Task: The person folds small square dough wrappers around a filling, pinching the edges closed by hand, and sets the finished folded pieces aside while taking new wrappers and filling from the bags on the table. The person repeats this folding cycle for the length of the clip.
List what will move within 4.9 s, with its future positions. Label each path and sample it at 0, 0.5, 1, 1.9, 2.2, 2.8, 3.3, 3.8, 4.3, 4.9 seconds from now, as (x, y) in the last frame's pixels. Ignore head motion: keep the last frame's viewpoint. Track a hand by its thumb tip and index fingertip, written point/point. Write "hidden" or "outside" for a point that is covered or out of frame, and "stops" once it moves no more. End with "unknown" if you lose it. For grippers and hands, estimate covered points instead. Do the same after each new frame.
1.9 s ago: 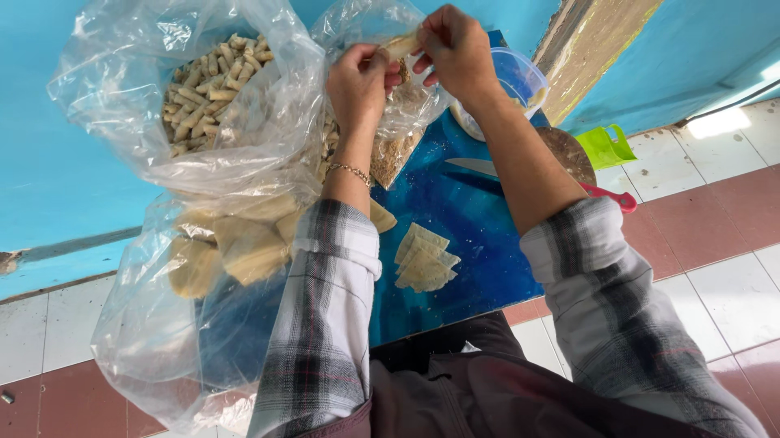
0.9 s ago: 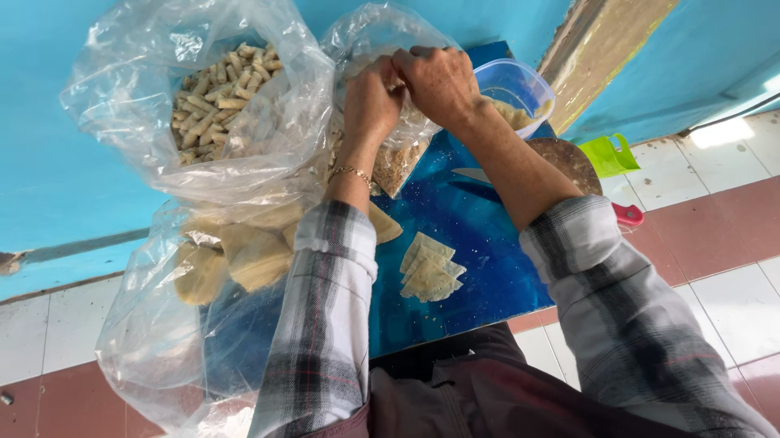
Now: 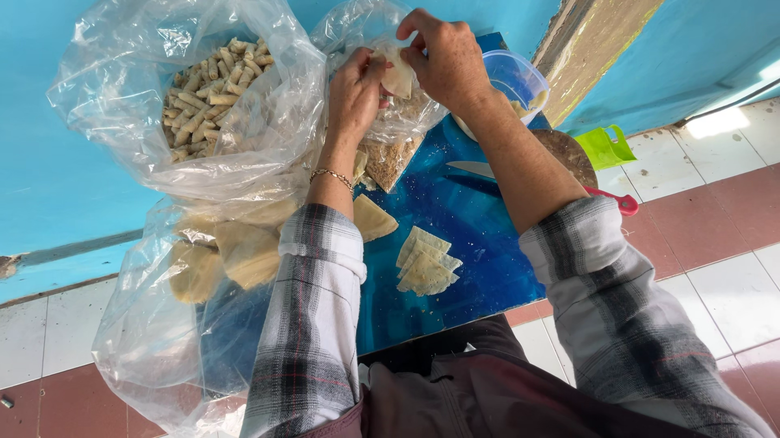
torn pale dough wrapper: (395, 73) (408, 137) (395, 337) (364, 310) stops
small pale plastic spoon: hidden (391, 90) (391, 90) (391, 90) (391, 90) (393, 85) (395, 82) (398, 84) (429, 135) (446, 262)
left hand: (379, 55)/(386, 64) (394, 115)/(402, 125) (380, 312)/(376, 319) (425, 314)/(423, 295) (429, 314)/(425, 296) (396, 325)/(391, 312) (395, 319)/(394, 308) (402, 320)/(401, 308) (396, 295)/(393, 280) (418, 269)/(407, 251)
right hand: (408, 51)/(407, 36) (425, 112)/(421, 99) (401, 296)/(394, 290) (478, 159)/(481, 152) (414, 62)/(408, 57) (397, 72)/(394, 76) (424, 80)/(416, 78) (423, 84)/(417, 81) (472, 134)/(464, 133) (476, 261)/(469, 255)

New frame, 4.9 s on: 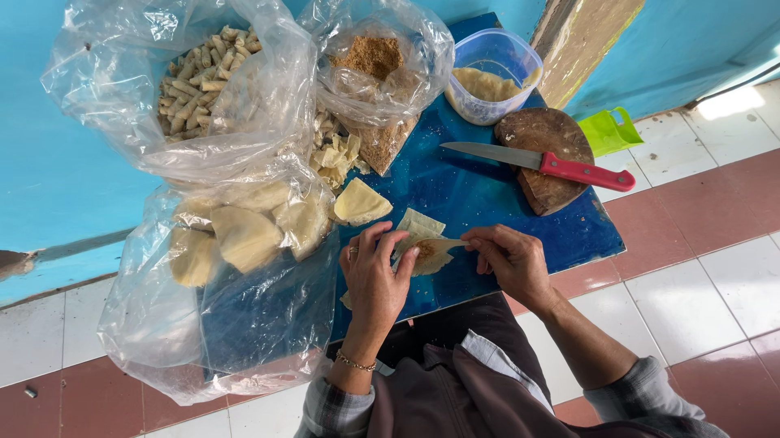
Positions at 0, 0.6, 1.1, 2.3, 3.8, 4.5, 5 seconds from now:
small pale plastic spoon: (444, 245) (445, 246) (415, 110) (384, 77) stops
left hand: (416, 252)/(404, 235) (406, 262)/(402, 246) (407, 270)/(399, 268) (411, 267)/(407, 260) (419, 253)/(413, 251) (415, 255)/(412, 253) (413, 247)/(409, 250)
right hand: (474, 244)/(467, 238) (485, 245)/(476, 240) (465, 97)/(454, 101) (445, 266)/(452, 256) (427, 256)/(429, 241) (425, 252)/(424, 246) (440, 279)/(423, 262)

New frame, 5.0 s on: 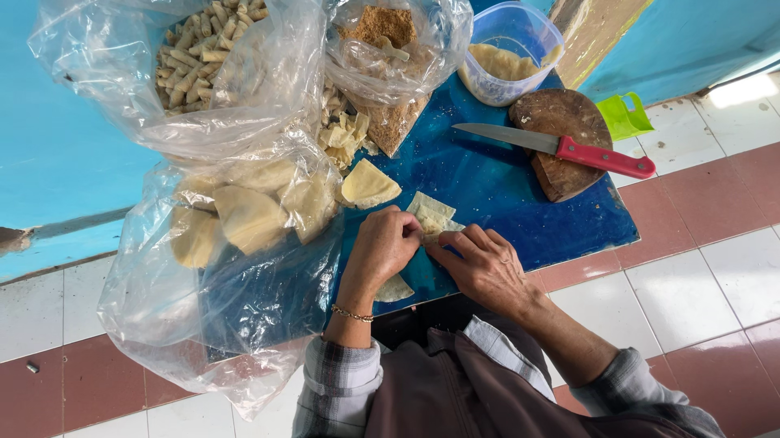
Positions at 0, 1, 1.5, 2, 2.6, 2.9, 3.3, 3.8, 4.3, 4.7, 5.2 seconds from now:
small pale plastic spoon: (395, 51) (395, 51) (395, 51) (395, 51) (395, 51) (395, 51) (395, 51) (395, 51) (395, 51) (398, 42) (401, 34)
thin dough wrapper: (427, 235) (424, 232) (424, 233) (421, 226) (419, 216) (420, 210) (417, 201) (397, 192) hidden hidden hidden
left hand: (419, 232)/(415, 235) (422, 231)/(415, 230) (424, 239)/(417, 237) (418, 232)/(413, 229) (418, 224)/(414, 220) (418, 223)/(415, 215) (412, 216)/(411, 208) (394, 213)/(395, 209) (419, 257)/(415, 239) stops
right hand: (446, 265)/(429, 247) (439, 250)/(432, 235) (433, 236)/(433, 229) (430, 232)/(431, 224) (437, 228)/(429, 218) (439, 222)/(428, 212) (431, 216)/(424, 202) (417, 186)/(402, 174) outside (414, 46)/(416, 50) (431, 36)/(423, 43)

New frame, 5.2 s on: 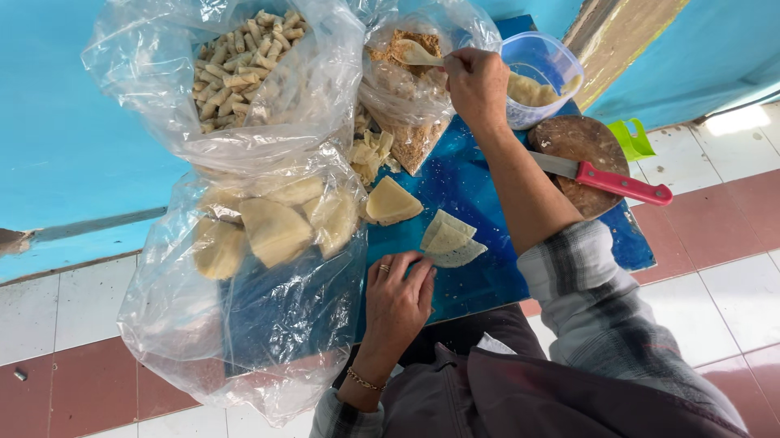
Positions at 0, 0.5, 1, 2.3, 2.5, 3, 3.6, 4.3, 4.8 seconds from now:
small pale plastic spoon: (423, 56) (422, 57) (421, 57) (455, 245) (459, 246) (418, 63) (410, 69) stops
left hand: (433, 273)/(430, 260) (430, 271)/(428, 259) (430, 271)/(427, 261) (431, 260)/(428, 241) (426, 258)/(423, 243) (427, 258)/(420, 257) (439, 263)/(437, 252) (439, 263)/(438, 255) (435, 252)/(435, 247)
right hand: (452, 60)/(443, 65) (421, 63)/(422, 74) (451, 66)/(440, 72) (500, 259)/(485, 245) (502, 252)/(491, 240) (434, 90)/(433, 60) (471, 250)/(474, 238) (464, 251)/(473, 236) (449, 259)/(448, 247)

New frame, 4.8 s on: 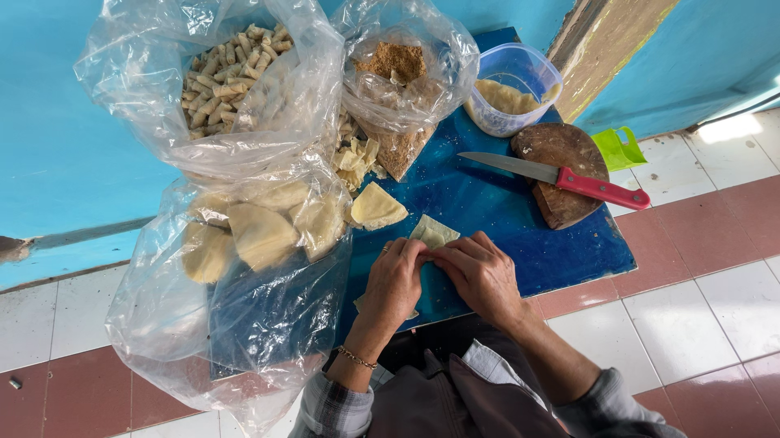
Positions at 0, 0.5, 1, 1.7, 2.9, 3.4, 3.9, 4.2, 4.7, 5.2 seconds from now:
thin dough wrapper: (428, 252) (426, 246) (426, 244) (425, 238) (426, 229) (425, 222) (425, 218) (419, 225) (229, 89) hidden
left hand: (423, 257)/(423, 251) (424, 247)/(415, 244) (424, 248)/(420, 247) (425, 244)/(421, 240) (420, 241)/(417, 236) (420, 232)/(419, 228) (420, 223)/(416, 220) (409, 229)/(407, 232) (421, 266)/(417, 250) (423, 267)/(421, 255)
right hand: (437, 263)/(436, 251) (435, 251)/(433, 244) (431, 250)/(435, 241) (432, 246)/(434, 238) (432, 241)/(434, 234) (441, 232)/(436, 226) (445, 228)/(430, 206) (431, 225)/(425, 206) (315, 25)/outside (408, 70)/(402, 67)

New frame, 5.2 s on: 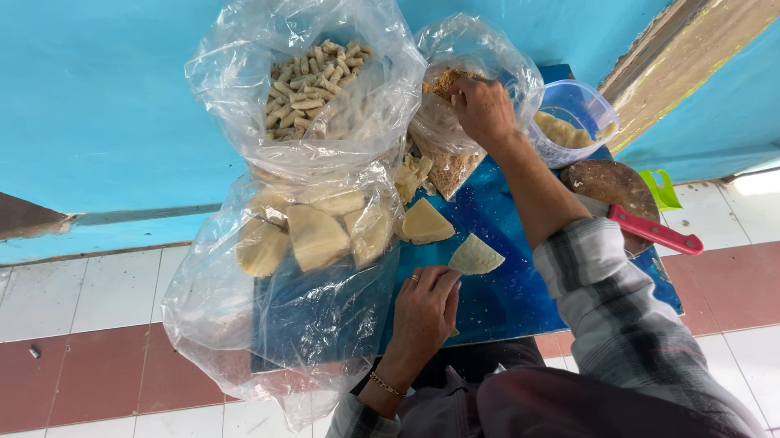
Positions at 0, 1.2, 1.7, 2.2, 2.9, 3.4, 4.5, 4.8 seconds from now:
small pale plastic spoon: hidden (461, 95) (480, 143) (485, 246) (482, 247) (490, 123) (451, 104) (451, 104)
left hand: (458, 286)/(457, 273) (455, 286)/(456, 278) (447, 276)/(448, 269) (458, 261)/(454, 233) (457, 265)/(454, 239) (447, 261)/(438, 258) (458, 261)/(452, 253) (463, 271)/(460, 254)
right hand: (459, 94)/(453, 91) (488, 91)/(482, 97) (527, 144)/(517, 149) (523, 241)/(515, 242) (523, 254)/(513, 248) (537, 133)/(524, 130) (484, 259)/(492, 254) (478, 265)/(483, 250)

